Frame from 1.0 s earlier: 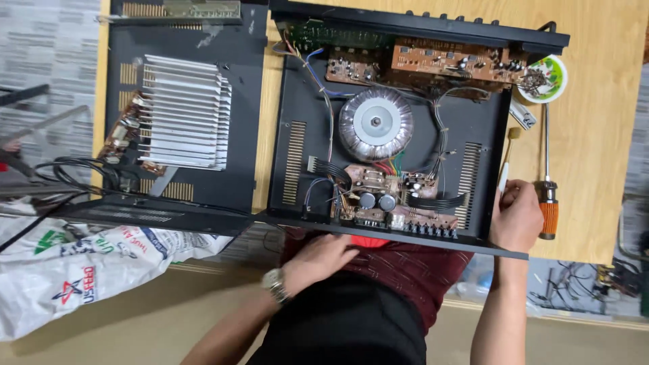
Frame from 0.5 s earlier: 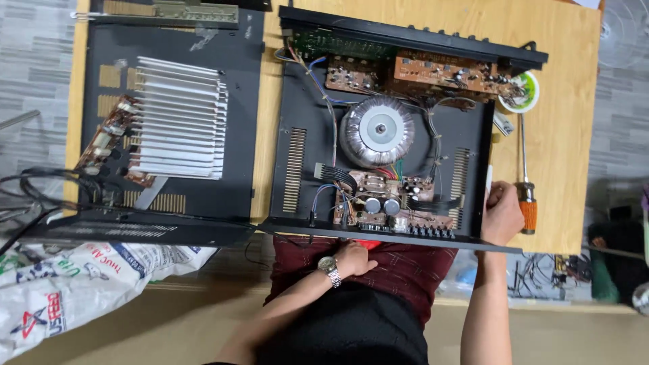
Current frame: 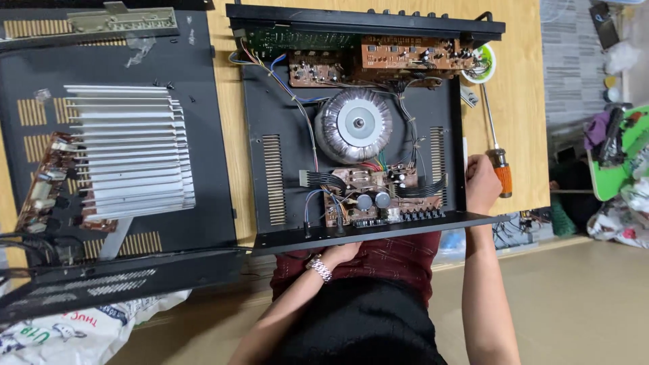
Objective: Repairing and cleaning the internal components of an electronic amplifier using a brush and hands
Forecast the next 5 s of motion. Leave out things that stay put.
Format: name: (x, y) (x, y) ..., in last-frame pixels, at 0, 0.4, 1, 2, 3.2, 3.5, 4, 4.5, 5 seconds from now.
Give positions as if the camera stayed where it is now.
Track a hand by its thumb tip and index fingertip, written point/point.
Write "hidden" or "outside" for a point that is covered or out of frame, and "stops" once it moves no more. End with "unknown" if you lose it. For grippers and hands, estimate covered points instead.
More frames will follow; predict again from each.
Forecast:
toothbrush with white handle and yellow head: (465, 148) (469, 144) (470, 150) (487, 154) (434, 160) (436, 164) (429, 168) (445, 158) (428, 169)
left hand: (368, 241)/(361, 241) (352, 246)/(348, 249) (341, 234)/(338, 240) (361, 231)/(359, 227) (438, 322)/(437, 295) (344, 182)/(342, 173) (362, 189)/(348, 177) (366, 190)/(352, 179) (374, 202)/(355, 198)
right hand: (464, 164)/(469, 165) (467, 152)/(471, 163) (467, 162)/(471, 168) (491, 166)/(490, 164) (454, 186)/(440, 165) (456, 189)/(442, 168) (454, 192)/(437, 170) (464, 188)/(448, 163) (449, 202)/(433, 179)

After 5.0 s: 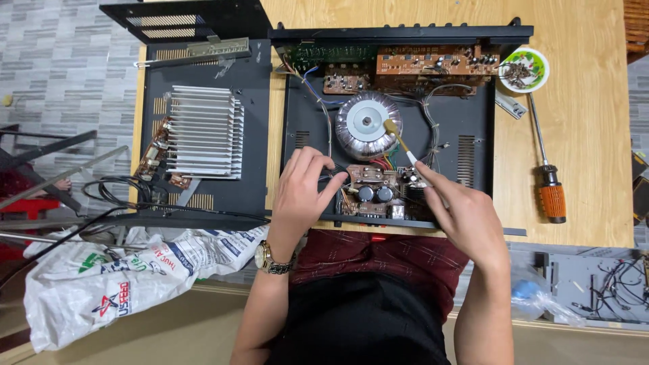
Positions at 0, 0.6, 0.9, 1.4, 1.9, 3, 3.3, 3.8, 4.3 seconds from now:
toothbrush with white handle and yellow head: (412, 158) (398, 164) (389, 156) (384, 158) (395, 156) (397, 146) (394, 134) (400, 138) (404, 143)
left hand: (346, 176)/(331, 171) (330, 170)/(323, 155) (326, 170)/(327, 158) (329, 169)/(328, 158) stops
right hand: (429, 192)/(417, 169) (423, 194)/(408, 171) (417, 190)/(397, 164) (416, 190)/(396, 165) (425, 189)/(405, 164) (422, 184)/(405, 153) (415, 174)/(401, 140) (418, 179)/(406, 146) (423, 183)/(411, 154)

